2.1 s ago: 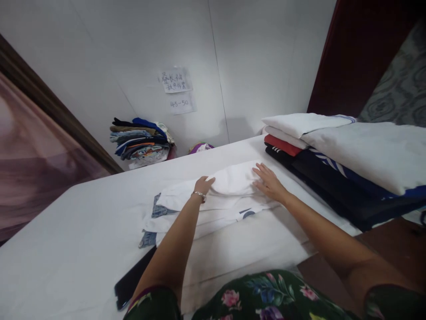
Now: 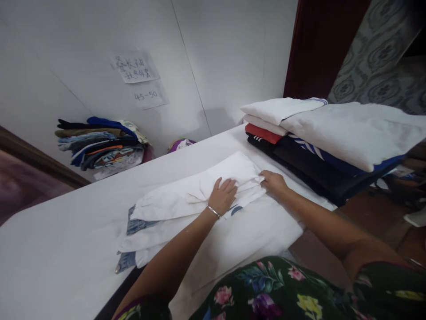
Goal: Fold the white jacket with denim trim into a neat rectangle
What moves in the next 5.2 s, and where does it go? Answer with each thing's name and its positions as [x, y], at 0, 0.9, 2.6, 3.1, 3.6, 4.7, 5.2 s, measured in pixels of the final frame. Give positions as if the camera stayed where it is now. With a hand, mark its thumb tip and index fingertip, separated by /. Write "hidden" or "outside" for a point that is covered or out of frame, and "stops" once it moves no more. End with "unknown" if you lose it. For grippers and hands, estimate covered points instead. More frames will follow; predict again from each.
white jacket with denim trim: [204, 203] [204, 203] [206, 205] [211, 203] [232, 198] [226, 198] [225, 198]
left hand: [234, 196]/[238, 189] [225, 199]/[226, 202] [217, 188]/[211, 182] [221, 188]/[214, 181] [236, 193]/[229, 181] [158, 205]/[151, 213] unknown
right hand: [263, 180]/[258, 177] [261, 185]/[260, 185] [239, 165]/[240, 160] [249, 170]/[249, 165] [263, 169]/[263, 153] [220, 202]/[216, 190] [215, 205]/[212, 190]

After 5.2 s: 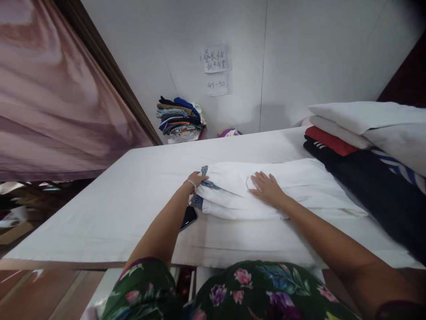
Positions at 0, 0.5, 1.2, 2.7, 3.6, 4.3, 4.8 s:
right hand: [251, 191]/[251, 178] [256, 192]/[253, 184] [256, 208]/[250, 205] [271, 218]/[262, 217] [261, 204]/[254, 205] [259, 202]/[252, 199] [263, 166]/[266, 163]

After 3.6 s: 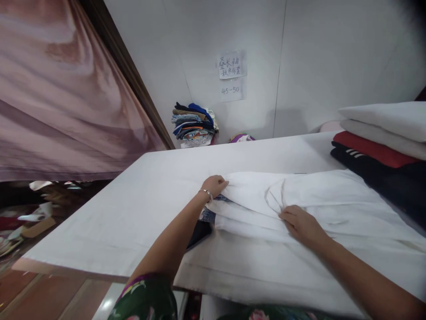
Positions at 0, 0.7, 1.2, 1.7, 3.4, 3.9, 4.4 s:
white jacket with denim trim: [285, 204] [279, 203] [281, 208] [280, 210] [275, 203] [283, 202] [284, 203]
left hand: [228, 183]/[226, 185] [233, 192]/[235, 195] [235, 179]/[232, 174] [233, 178]/[229, 176] [304, 208]/[302, 192] [309, 213]/[304, 195] [302, 230]/[304, 220]
right hand: [286, 219]/[278, 220] [286, 218]/[277, 214] [285, 174]/[288, 171] [301, 177]/[305, 174] [361, 180]/[361, 178] [403, 240]/[403, 221] [407, 230]/[394, 225]

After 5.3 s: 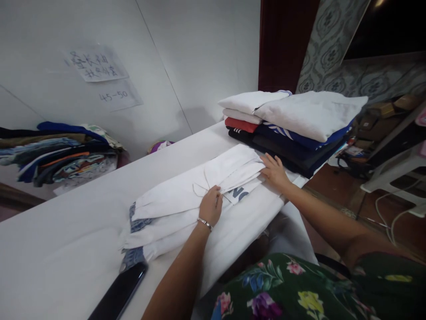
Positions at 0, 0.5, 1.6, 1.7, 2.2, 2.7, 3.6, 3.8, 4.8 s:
left hand: [220, 196]/[222, 198] [225, 202]/[225, 206] [217, 201]/[217, 202] [218, 205]/[217, 205] [218, 205]/[218, 209] [198, 223]/[198, 220] [171, 245]/[176, 239] [164, 217]/[165, 210] [158, 191]/[155, 190]
right hand: [263, 173]/[260, 173] [269, 175]/[266, 176] [256, 183]/[248, 182] [252, 188]/[244, 187] [238, 198]/[235, 199] [240, 199]/[239, 199] [240, 202]/[237, 200] [229, 193]/[223, 188] [218, 187]/[212, 179]

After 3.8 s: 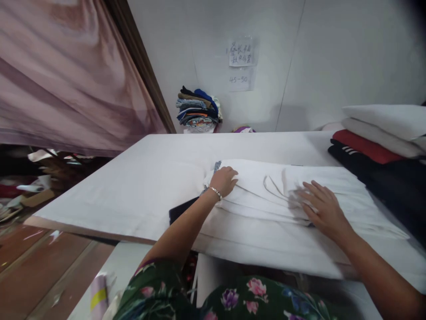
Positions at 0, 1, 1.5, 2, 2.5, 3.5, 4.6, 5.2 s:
white jacket with denim trim: [285, 192] [282, 192] [280, 192] [280, 192] [280, 193] [276, 195] [274, 191] [272, 190]
left hand: [236, 181]/[238, 177] [237, 160]/[234, 158] [235, 159]/[238, 159] [237, 162]/[233, 163] [237, 163]/[235, 159] [239, 158]/[239, 153] [277, 188]/[281, 183] [278, 188]/[281, 183]
right hand: [303, 204]/[297, 195] [287, 190]/[284, 180] [287, 190]/[284, 180] [287, 190]/[284, 180] [290, 183]/[288, 174] [341, 164]/[342, 162] unknown

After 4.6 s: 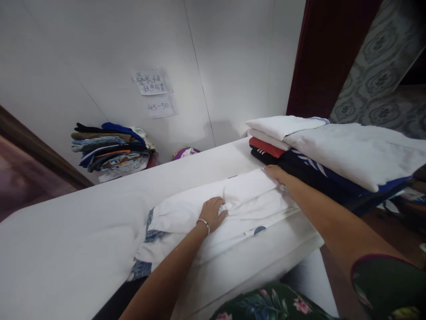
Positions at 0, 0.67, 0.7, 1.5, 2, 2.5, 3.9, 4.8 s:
left hand: [225, 211]/[226, 204] [225, 211]/[226, 204] [225, 211]/[226, 204] [226, 210]/[226, 203] [230, 225]/[229, 221] [207, 247]/[213, 239] [171, 250]/[173, 246] [166, 208]/[158, 204]

